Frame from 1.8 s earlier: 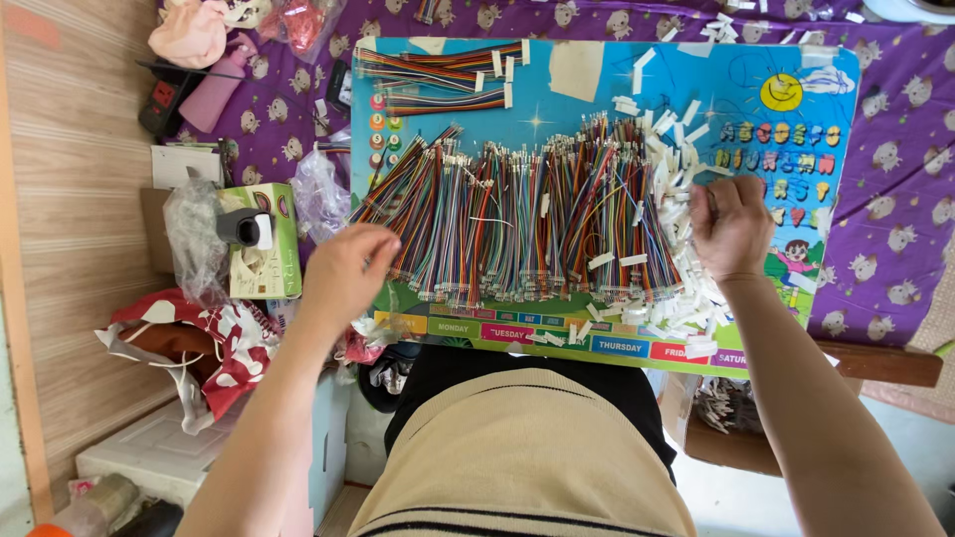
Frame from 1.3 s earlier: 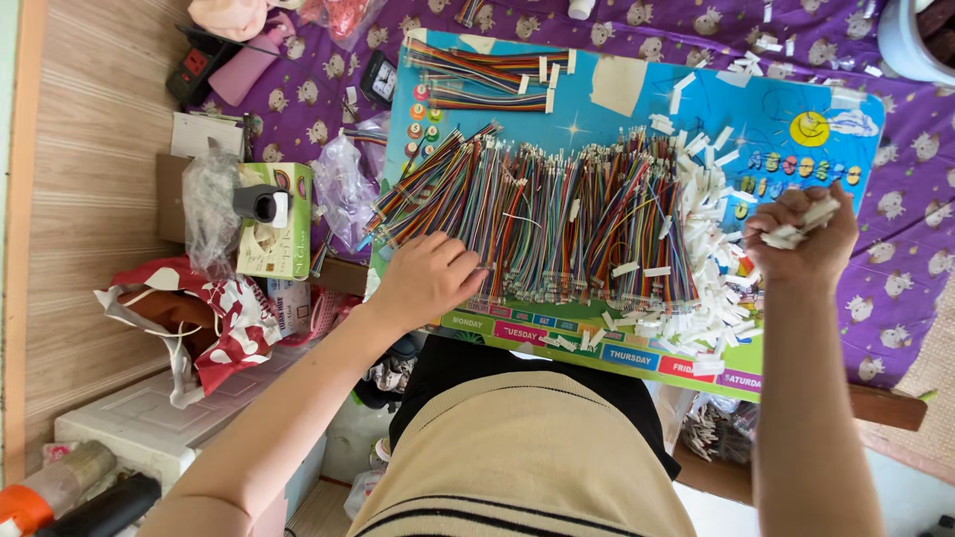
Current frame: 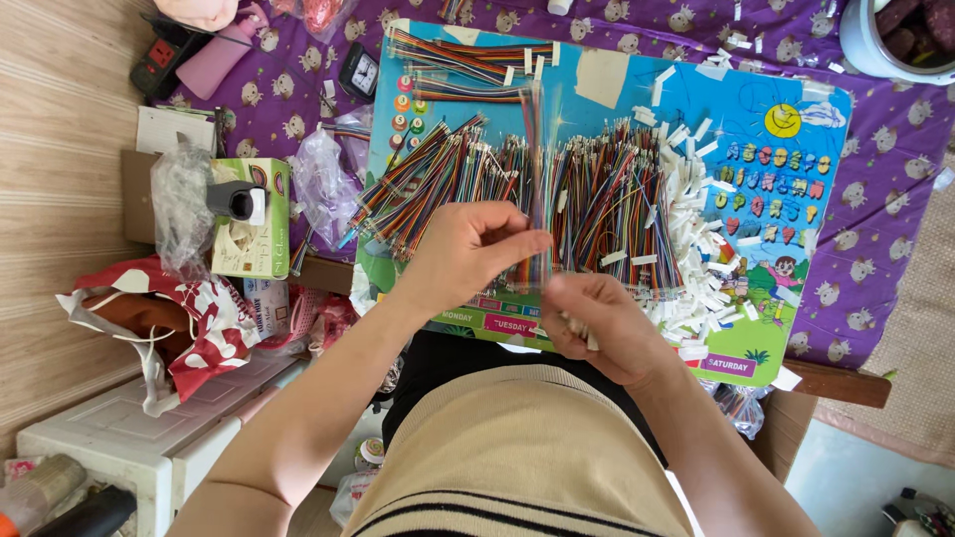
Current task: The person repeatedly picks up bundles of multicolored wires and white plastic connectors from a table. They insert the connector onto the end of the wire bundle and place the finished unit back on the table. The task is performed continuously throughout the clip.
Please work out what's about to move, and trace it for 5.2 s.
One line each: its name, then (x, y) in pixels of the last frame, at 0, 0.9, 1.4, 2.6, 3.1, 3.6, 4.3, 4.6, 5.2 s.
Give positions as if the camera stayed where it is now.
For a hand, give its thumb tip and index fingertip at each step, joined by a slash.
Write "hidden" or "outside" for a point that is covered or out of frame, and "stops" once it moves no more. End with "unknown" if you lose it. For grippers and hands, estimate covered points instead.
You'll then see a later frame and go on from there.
multicolored wire bundle: (534, 186) (543, 194) (538, 202) (519, 306) (520, 305) (511, 303) stops
handful of white plastic connectors: (579, 330) (593, 309) (595, 314) (631, 256) (617, 286) (608, 297) (595, 262) (594, 271) (586, 290)
left hand: (539, 248)/(523, 257) (558, 262)/(575, 258) (546, 215)/(563, 216) (564, 281)/(565, 287) (559, 275)/(563, 280) (557, 271)/(551, 281) (549, 276)/(560, 280) (544, 275)/(556, 278) (541, 274)/(555, 278)
right hand: (556, 284)/(560, 320) (551, 294)/(548, 315) (551, 303)/(545, 324) (581, 239)/(570, 246) (592, 218)/(574, 256) (577, 237)/(553, 245) (594, 226)/(577, 217) (589, 233)/(572, 211) (573, 248)/(555, 243)

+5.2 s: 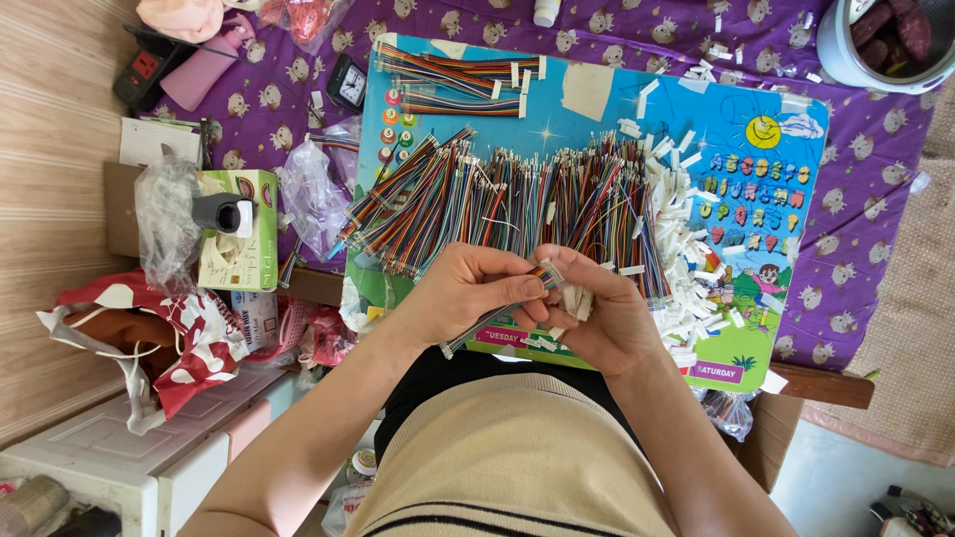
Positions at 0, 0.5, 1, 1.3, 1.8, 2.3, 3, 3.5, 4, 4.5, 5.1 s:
multicolored wire bundle: (500, 310) (597, 314) (634, 469) (573, 494) (450, 410) (346, 462) (387, 442) (442, 394) (467, 367) (505, 364) (535, 326)
handful of white plastic connectors: (576, 301) (613, 300) (638, 318) (632, 318) (602, 341) (602, 352) (603, 346) (590, 334) (569, 323) (572, 322) (593, 331)
white plastic connector: (624, 309) (685, 285) hidden hidden hidden (414, 492) (454, 474) (508, 419) (535, 386) (580, 385) (617, 349)
left hand: (532, 287)/(545, 290) (550, 316)/(557, 323) (547, 340)/(546, 349) (542, 336)/(535, 339) (521, 332)/(513, 336) (510, 342)/(501, 348) (512, 339)/(504, 343) (507, 330)/(494, 331) (506, 322)/(491, 329) (508, 312)/(484, 322) (524, 309)/(522, 291)
right hand: (563, 260)/(545, 255) (574, 300)/(552, 286) (587, 321)/(568, 306) (584, 319)/(568, 303) (565, 324)/(558, 310) (556, 334)/(553, 318) (560, 327)/(553, 314) (549, 317)/(546, 312) (530, 318)/(530, 314) (530, 314)/(531, 312) (567, 294)/(564, 292)

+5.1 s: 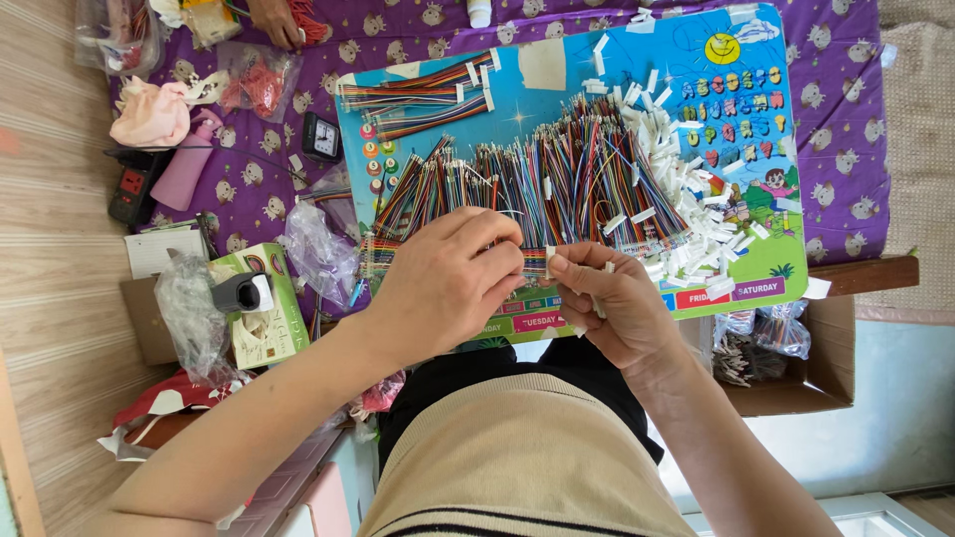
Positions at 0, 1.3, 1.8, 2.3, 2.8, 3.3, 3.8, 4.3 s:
multicolored wire bundle: (455, 261) (398, 69) (366, 39) (366, 39) (366, 39) (366, 39) (366, 39) hidden
multicolored wire bundle: hidden hidden hidden hidden (528, 234) (511, 213) (531, 207) (518, 234)
handful of white plastic connectors: (601, 291) hidden hidden (565, 310) (575, 319) (580, 331) (579, 311) (574, 319)
white plastic connector: (551, 261) (446, 79) (330, 15) (330, 15) (330, 15) (330, 15) hidden hidden
left hand: (520, 287)/(511, 269) (475, 170)/(478, 147) (484, 310)/(503, 287) (423, 210)/(439, 198) (490, 269)/(498, 234) (523, 277)/(507, 281) (536, 281)/(558, 279) (533, 265)/(547, 265)
right hand: (564, 263)/(561, 262) (524, 292)/(522, 305) (520, 294)/(518, 307) (529, 282)/(516, 294) (553, 286)/(551, 298) (550, 292)/(563, 324) (540, 304)/(536, 319) (529, 317)/(536, 338)

